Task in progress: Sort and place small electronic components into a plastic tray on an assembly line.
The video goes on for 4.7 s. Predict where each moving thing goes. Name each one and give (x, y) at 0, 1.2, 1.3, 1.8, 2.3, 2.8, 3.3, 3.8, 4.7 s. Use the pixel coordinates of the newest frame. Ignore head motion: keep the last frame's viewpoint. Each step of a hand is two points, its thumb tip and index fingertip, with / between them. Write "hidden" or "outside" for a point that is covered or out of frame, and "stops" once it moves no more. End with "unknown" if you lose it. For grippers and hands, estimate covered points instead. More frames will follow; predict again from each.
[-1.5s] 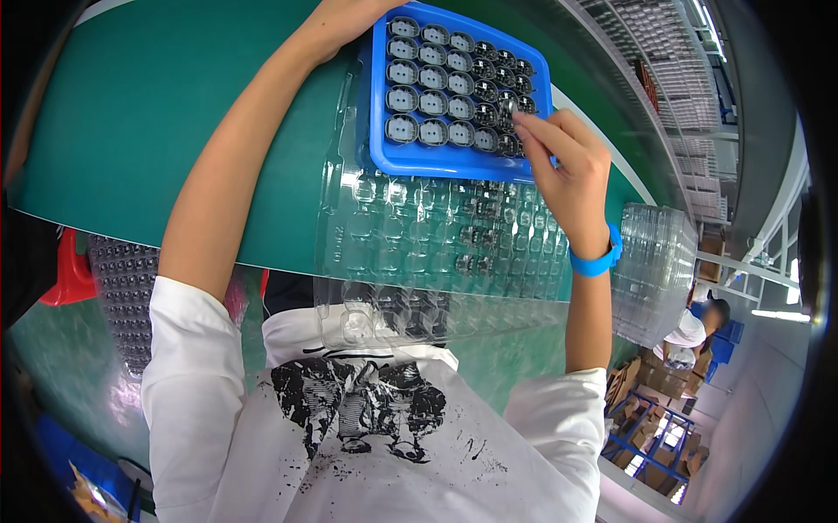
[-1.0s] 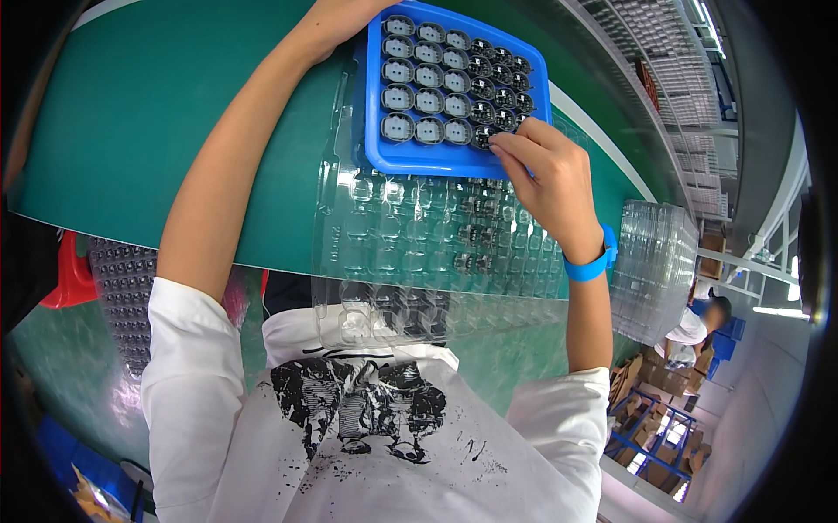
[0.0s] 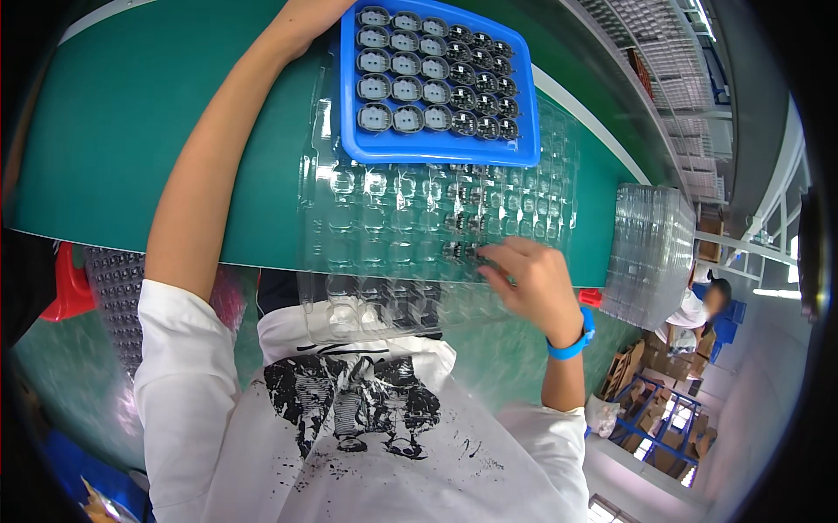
right hand: (489, 267)/(488, 257) (452, 25)/(454, 21) (451, 25)/(453, 23) (451, 25)/(451, 19) (455, 48)/(458, 46) (449, 50)/(448, 43) (448, 52)/(447, 43) (466, 272)/(466, 264) (465, 244)/(467, 236)

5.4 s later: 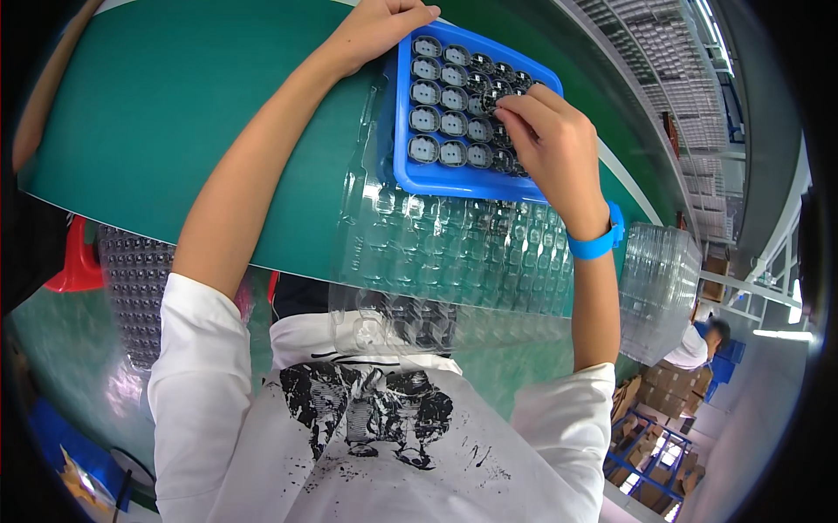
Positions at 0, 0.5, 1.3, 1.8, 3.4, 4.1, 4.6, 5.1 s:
small black electronic component: hidden hidden (499, 95) (480, 128) (478, 120) stops
small black electronic component: hidden hidden hidden hidden (518, 202) (484, 143) (480, 144) (479, 147)
left hand: (434, 13)/(422, 33) (436, 15)/(423, 33) (433, 14)/(429, 31) (434, 13)/(431, 31) (417, 3)/(413, 24) (427, 6)/(423, 26) stops
right hand: (506, 114)/(508, 106) (494, 113)/(495, 105) (511, 108)/(514, 100) (493, 139)/(498, 134) (521, 219)/(524, 212) (501, 161)/(501, 150) (493, 163)/(491, 150) (500, 156)/(498, 141)

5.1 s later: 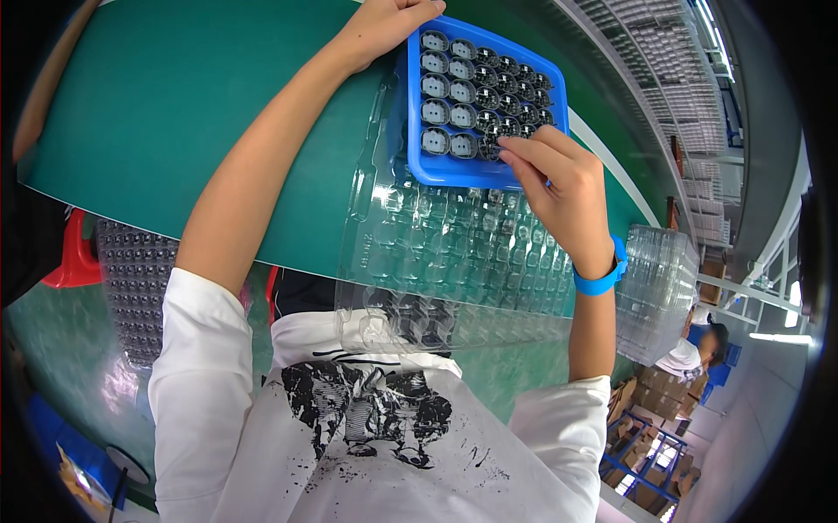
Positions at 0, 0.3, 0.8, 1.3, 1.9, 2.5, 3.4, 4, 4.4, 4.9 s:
small black electronic component: (496, 133) (467, 143) stops
right hand: (509, 158)/(507, 143) (487, 158)/(486, 149) (485, 161)/(485, 152) (479, 158)/(478, 148) (509, 159)/(507, 145) (501, 161)/(504, 151) (498, 162)/(498, 151) (528, 239)/(530, 234) (519, 214)/(521, 208) (510, 214)/(511, 206)

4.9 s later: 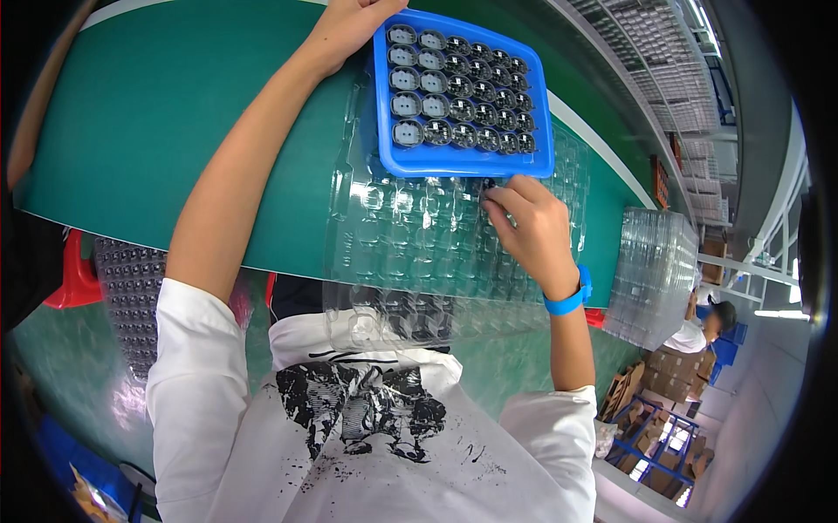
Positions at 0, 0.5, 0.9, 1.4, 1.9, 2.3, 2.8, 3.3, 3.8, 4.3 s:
blue plastic tray: (463, 93) (451, 89) (446, 88) (447, 89) (443, 88) (442, 90) (443, 78) (458, 98) (458, 96) (427, 83)
small black electronic component: (487, 187) (455, 107) (440, 109) (438, 108) (441, 108) (441, 108) (441, 108) hidden hidden hidden
left hand: (401, 1)/(401, 20) (409, 2)/(406, 22) (412, 3)/(408, 24) (415, 5)/(409, 24) (415, 3)/(410, 23) (416, 2)/(411, 22) (415, 1)/(410, 21) (414, 15)/(414, 29) (143, 226)/(136, 200) (326, 398)/(305, 402)
right hand: (495, 204)/(495, 195) (478, 124)/(479, 116) (459, 119)/(457, 110) (455, 120)/(453, 108) (452, 89)/(454, 79) (455, 92)/(455, 84) (464, 87)/(462, 64) (541, 129)/(536, 123) (521, 117)/(516, 102) (423, 67)/(413, 56)

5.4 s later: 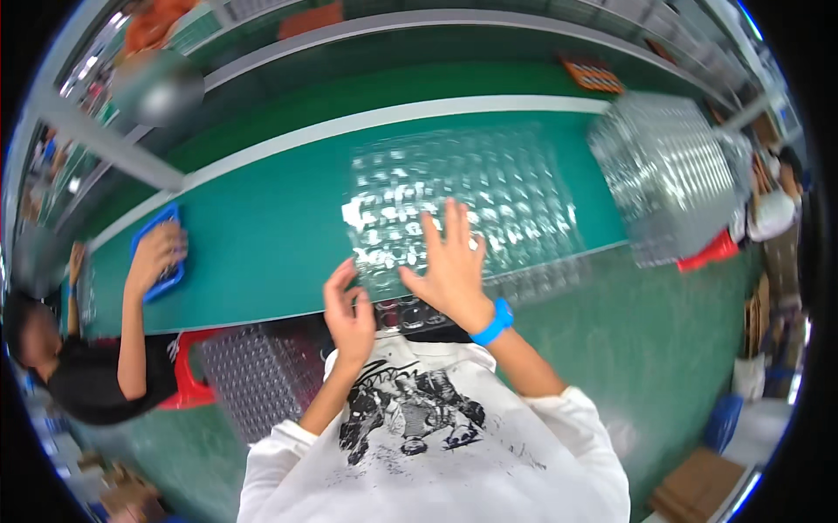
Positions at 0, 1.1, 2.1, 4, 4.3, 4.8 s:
clear plastic blister tray: (461, 216) (677, 167) (682, 167) (656, 150) (669, 169) (677, 176)
left hand: (360, 292)/(346, 266) (324, 260)/(331, 254) (327, 264)/(335, 262) (534, 294)/(562, 258) (540, 294)/(568, 258) (558, 286)/(579, 253)
right hand: (412, 265)/(433, 215) (684, 194)/(691, 168) (701, 144)/(712, 127) (707, 101)/(701, 95) (680, 108)/(679, 97) (662, 126)/(664, 106)

